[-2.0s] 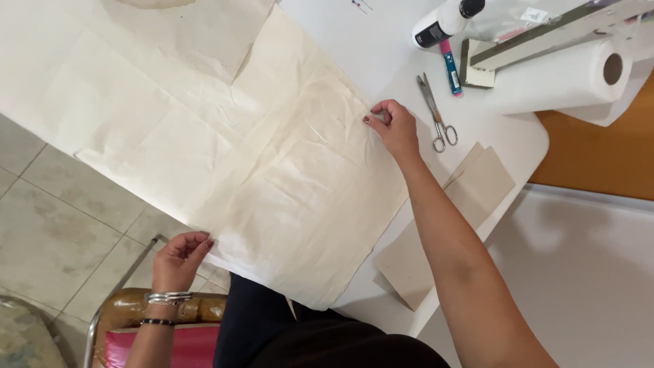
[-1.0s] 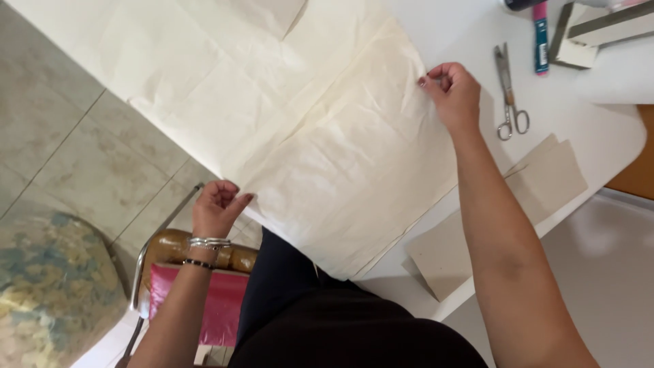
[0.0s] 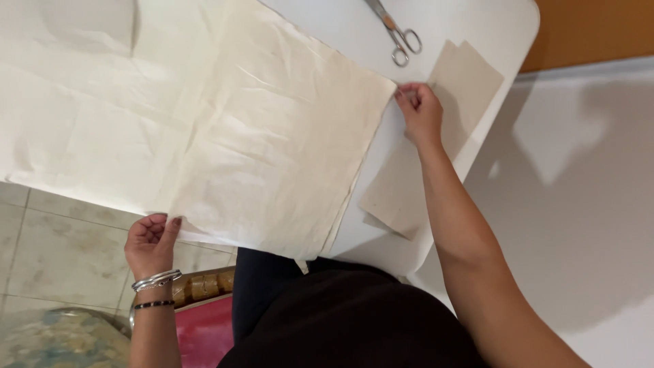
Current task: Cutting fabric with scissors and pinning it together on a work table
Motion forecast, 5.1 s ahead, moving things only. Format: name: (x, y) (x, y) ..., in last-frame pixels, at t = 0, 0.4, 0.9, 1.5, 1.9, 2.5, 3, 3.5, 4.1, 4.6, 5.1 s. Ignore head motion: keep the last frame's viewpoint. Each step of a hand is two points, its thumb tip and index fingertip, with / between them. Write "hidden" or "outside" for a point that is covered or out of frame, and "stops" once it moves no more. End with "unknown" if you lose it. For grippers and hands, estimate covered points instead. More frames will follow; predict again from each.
square cream fabric piece: (278, 138) (279, 145) (285, 147) (287, 139) (282, 140) (283, 138) (283, 136) (276, 144) (270, 149) stops
left hand: (180, 218)/(165, 218) (181, 227)/(174, 223) (189, 227)/(181, 224) (188, 226)/(175, 223) (186, 222)/(172, 219) (182, 224)/(169, 222) (175, 218)/(159, 215) (265, 134)/(244, 100) (260, 104)/(251, 75) (264, 106)/(254, 72) (261, 103)/(249, 76)
right hand: (397, 95)/(402, 91) (389, 89)/(398, 92) (394, 86)/(400, 90) (394, 86)/(401, 87) (393, 88)/(398, 89) (390, 94)/(396, 93) (399, 89)/(407, 79) (302, 98)/(299, 91) (278, 77)/(270, 74) stops

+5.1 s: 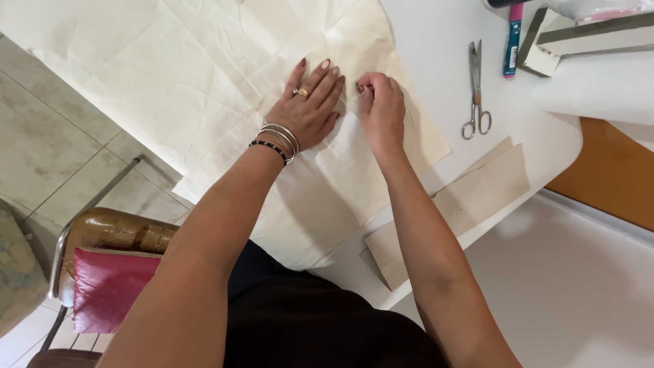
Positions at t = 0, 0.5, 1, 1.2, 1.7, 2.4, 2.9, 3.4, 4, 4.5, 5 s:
square cream fabric piece: (315, 148) (318, 143) (319, 142) (319, 142) (319, 142) (320, 148) (315, 151) (311, 158) (320, 171) stops
metal scissors: (476, 95) (476, 95) (476, 95) (476, 95) (476, 95) (476, 95) (476, 95) (476, 95) (476, 95) (477, 108) (471, 130)
red-headed pin: hidden (357, 74) (361, 88) stops
left hand: (338, 108)/(344, 78) (340, 110)/(346, 78) (342, 119)/(350, 83) (322, 171)/(332, 138) (280, 227)/(278, 195) (278, 224)/(283, 211) (273, 225)/(281, 212) (276, 227)/(279, 214) (289, 238)/(294, 213) (291, 257)/(305, 220) (285, 285)/(288, 281)
right hand: (369, 90)/(361, 86) (365, 83)/(368, 80) (425, 173)/(430, 163) outside outside (302, 213)/(303, 212) (298, 211)/(300, 209) (291, 212)/(292, 211) (342, 197)/(349, 187) (475, 123)/(483, 112) (469, 135)/(480, 132)

